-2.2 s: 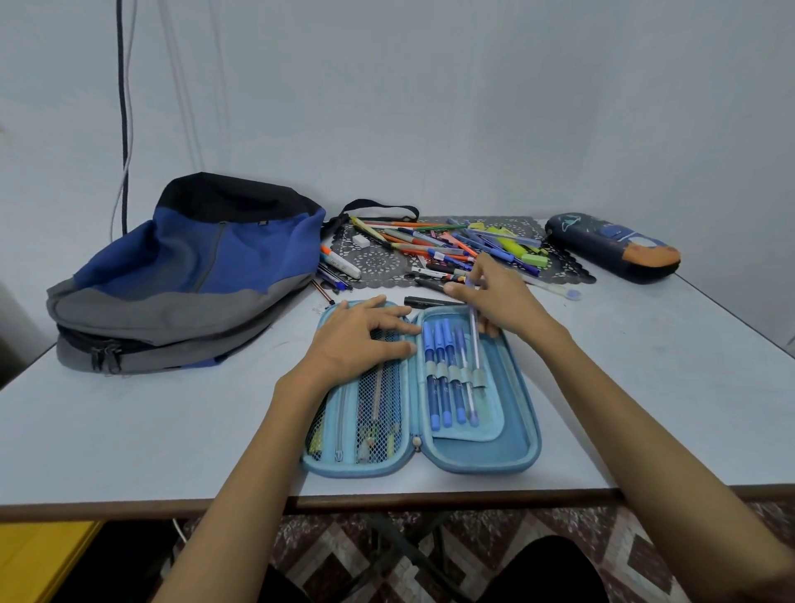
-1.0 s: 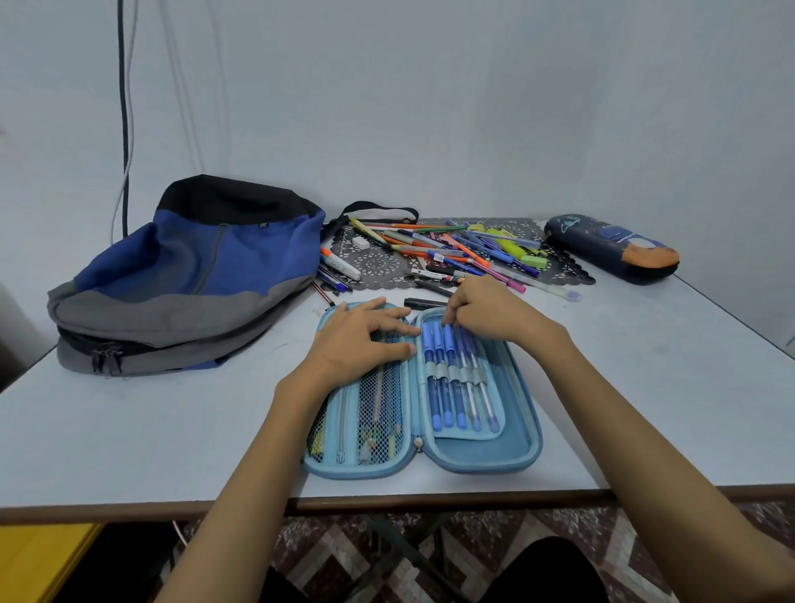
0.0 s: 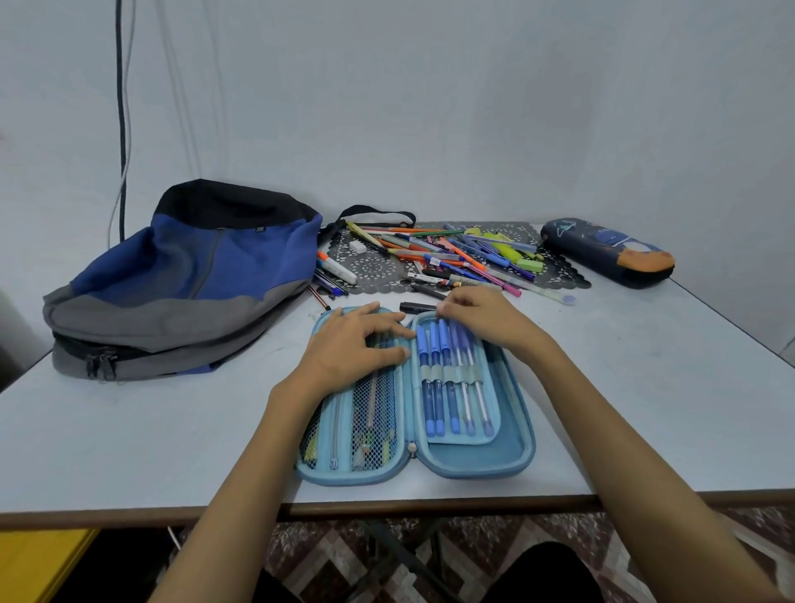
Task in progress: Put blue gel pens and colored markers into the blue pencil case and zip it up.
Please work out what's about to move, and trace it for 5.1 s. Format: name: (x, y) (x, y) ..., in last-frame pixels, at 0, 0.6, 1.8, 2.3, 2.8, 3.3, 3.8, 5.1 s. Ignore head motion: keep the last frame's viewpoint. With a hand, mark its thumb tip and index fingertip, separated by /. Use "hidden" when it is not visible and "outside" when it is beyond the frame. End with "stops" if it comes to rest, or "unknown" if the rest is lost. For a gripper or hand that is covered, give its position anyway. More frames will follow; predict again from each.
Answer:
short patterned ruler: (542, 292) (542, 292) (573, 256) (448, 382) (441, 389) (443, 453) stops
left hand: (409, 349)/(418, 331) (426, 302)/(428, 295) (424, 297)/(432, 290) (425, 297)/(434, 294) (430, 297)/(435, 290) (427, 303)/(426, 285) (318, 325)/(339, 308) (334, 322)/(343, 304)
right hand: (437, 302)/(438, 316) (466, 288)/(467, 279) (621, 222)/(595, 218) (446, 328)/(438, 310) (429, 320)/(436, 317) (493, 270)/(497, 285) (506, 246)/(510, 249) (426, 253)/(446, 255)

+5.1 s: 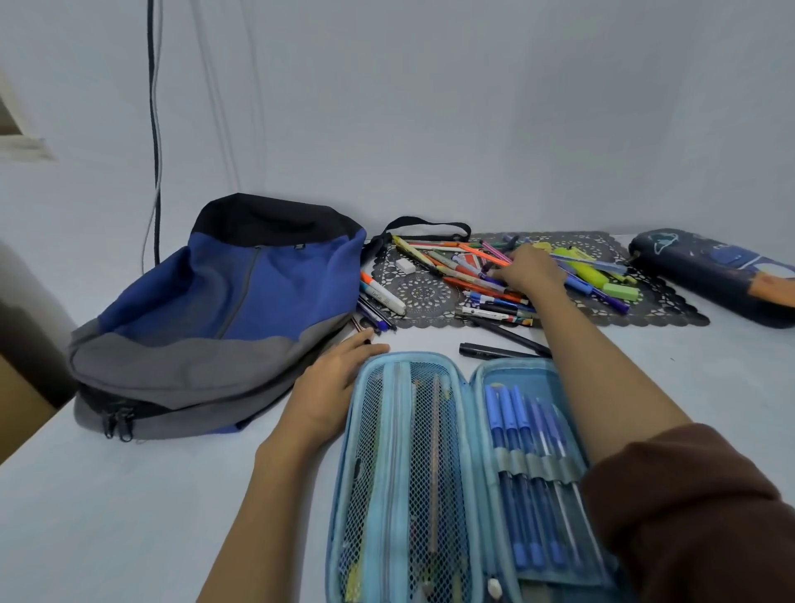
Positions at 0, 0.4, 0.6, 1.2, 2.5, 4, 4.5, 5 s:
bunch of colored markers: (496, 256) (500, 266) (516, 259) (539, 248) (376, 288) (412, 283) (530, 244) (612, 253)
left hand: (381, 372)/(391, 343) (379, 370)/(389, 343) (381, 370)/(390, 343) (380, 371)/(390, 343) (369, 360)/(368, 324) (372, 362)/(374, 339) (373, 365)/(372, 332) (376, 355)/(373, 345)
right hand: (487, 274)/(511, 276) (498, 275)/(511, 284) (519, 266)/(522, 278) (520, 244)/(528, 264) (381, 300)/(382, 294) (420, 296)/(440, 302) (501, 239)/(509, 269) (588, 243)/(588, 257)

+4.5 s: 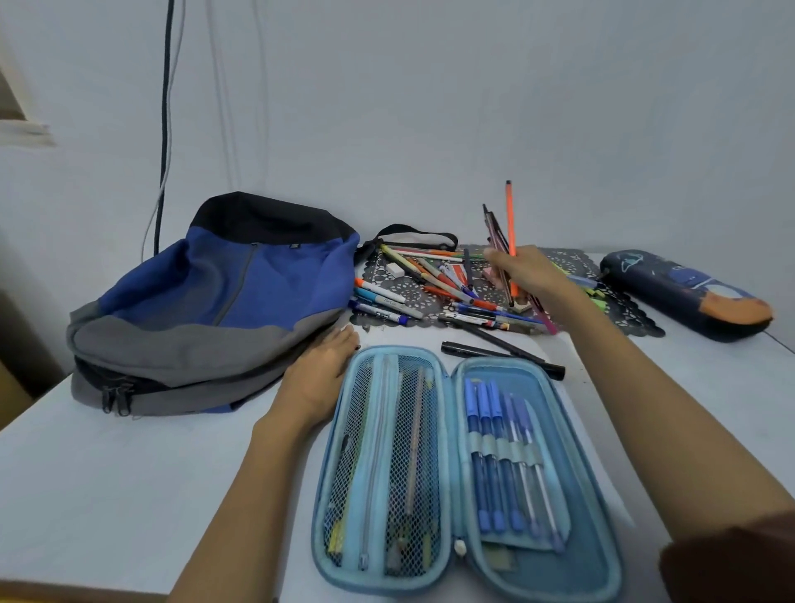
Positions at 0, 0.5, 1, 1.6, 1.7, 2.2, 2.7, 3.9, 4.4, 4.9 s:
bunch of colored markers: (509, 255) (582, 267) (634, 276) (618, 256) (584, 270) (566, 283) (622, 252) (584, 276) (581, 279) (608, 279)
right hand: (484, 249)/(490, 277) (561, 257)/(560, 269) (609, 277)/(605, 282) (589, 278)/(599, 279) (568, 295)/(577, 292) (578, 303)/(584, 298) (610, 255)/(613, 272) (597, 291)/(608, 286) (594, 293)/(601, 293) (586, 285)/(579, 290)

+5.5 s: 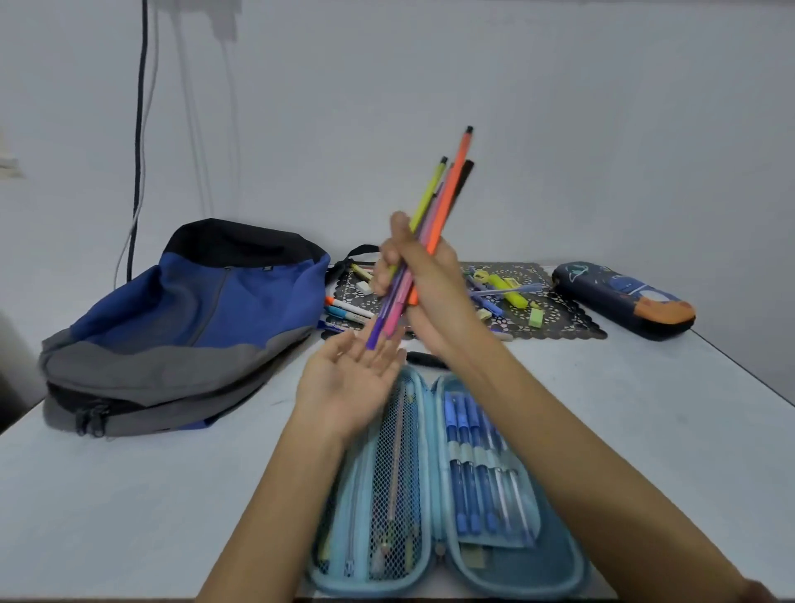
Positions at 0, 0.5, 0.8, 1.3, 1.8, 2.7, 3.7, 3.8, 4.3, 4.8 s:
bunch of colored markers: (422, 242) (387, 308) (394, 311) (398, 320) (410, 309) (506, 361) (477, 471) (478, 471) (479, 475) (481, 478)
left hand: (365, 332)/(389, 320) (381, 353)/(394, 337) (382, 353)/(405, 335) (396, 351)/(420, 338) (400, 346)/(429, 337) (476, 390)/(474, 395) (433, 355)/(451, 354) (432, 355)/(450, 354) (434, 353)/(455, 358) (435, 354)/(455, 360)
right hand: (388, 226)/(391, 236) (338, 307)/(343, 300) (343, 293)/(348, 275) (350, 281)/(347, 263) (366, 275)/(380, 291) (462, 327)/(470, 328) (451, 422)/(461, 412) (460, 428)/(463, 396) (466, 423)/(470, 396) (443, 405)/(444, 396)

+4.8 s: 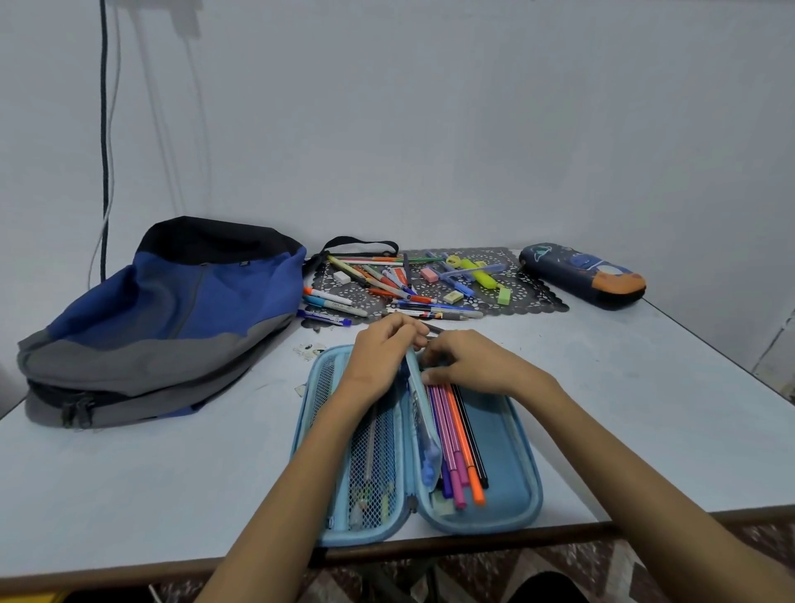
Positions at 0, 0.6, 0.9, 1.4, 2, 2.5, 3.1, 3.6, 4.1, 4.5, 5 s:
bunch of colored markers: (455, 438) (461, 450) stops
yellow highlighter: (479, 274) (479, 274) (479, 274) (479, 274) (479, 274) (479, 274) (479, 274) (487, 294) (480, 311) (471, 345) (501, 435)
right hand: (418, 377)/(420, 370) (428, 400)/(423, 379) (438, 406)/(427, 379) (449, 407)/(442, 375) (457, 404)/(444, 378) (480, 306)/(477, 310) (476, 291)/(485, 277) (487, 295)/(493, 292) (483, 306)/(467, 284) (465, 324)/(454, 303) (510, 482)/(493, 453)

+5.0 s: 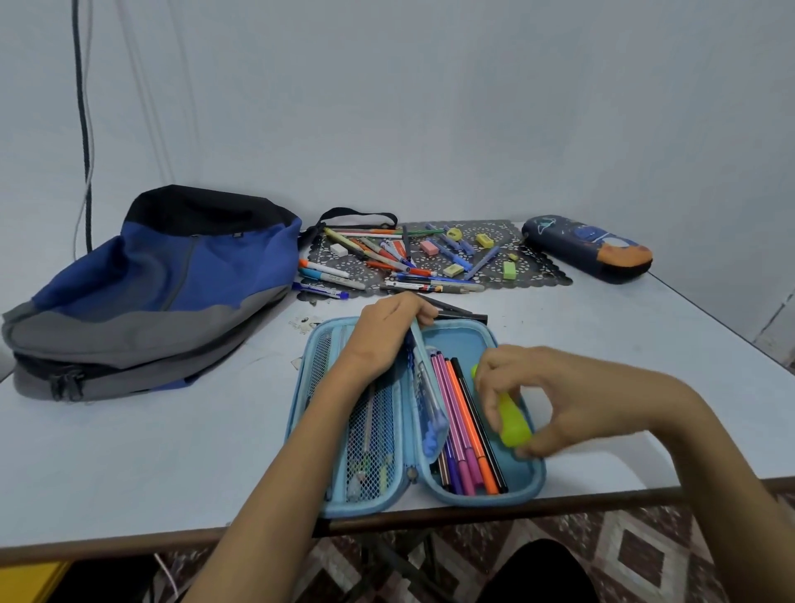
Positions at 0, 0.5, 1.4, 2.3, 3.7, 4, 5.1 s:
yellow highlighter: (503, 408) (502, 425) stops
green eraser: (509, 270) (509, 270) (509, 270) (472, 351) stops
small pale yellow eraser: (453, 270) (453, 270) (453, 270) (453, 270) (428, 298) (433, 338) (436, 339)
left hand: (414, 302)/(439, 316) (414, 302)/(439, 315) (414, 299)/(436, 314) (411, 299)/(416, 276) (417, 296)/(417, 273) (416, 298)/(423, 276) (416, 300)/(423, 282)
right hand: (511, 455)/(495, 426) (462, 361)/(438, 339) (516, 279)/(512, 285) (453, 345)/(463, 338) (435, 298)/(433, 298) (436, 347)/(436, 338) (454, 262)/(451, 246)

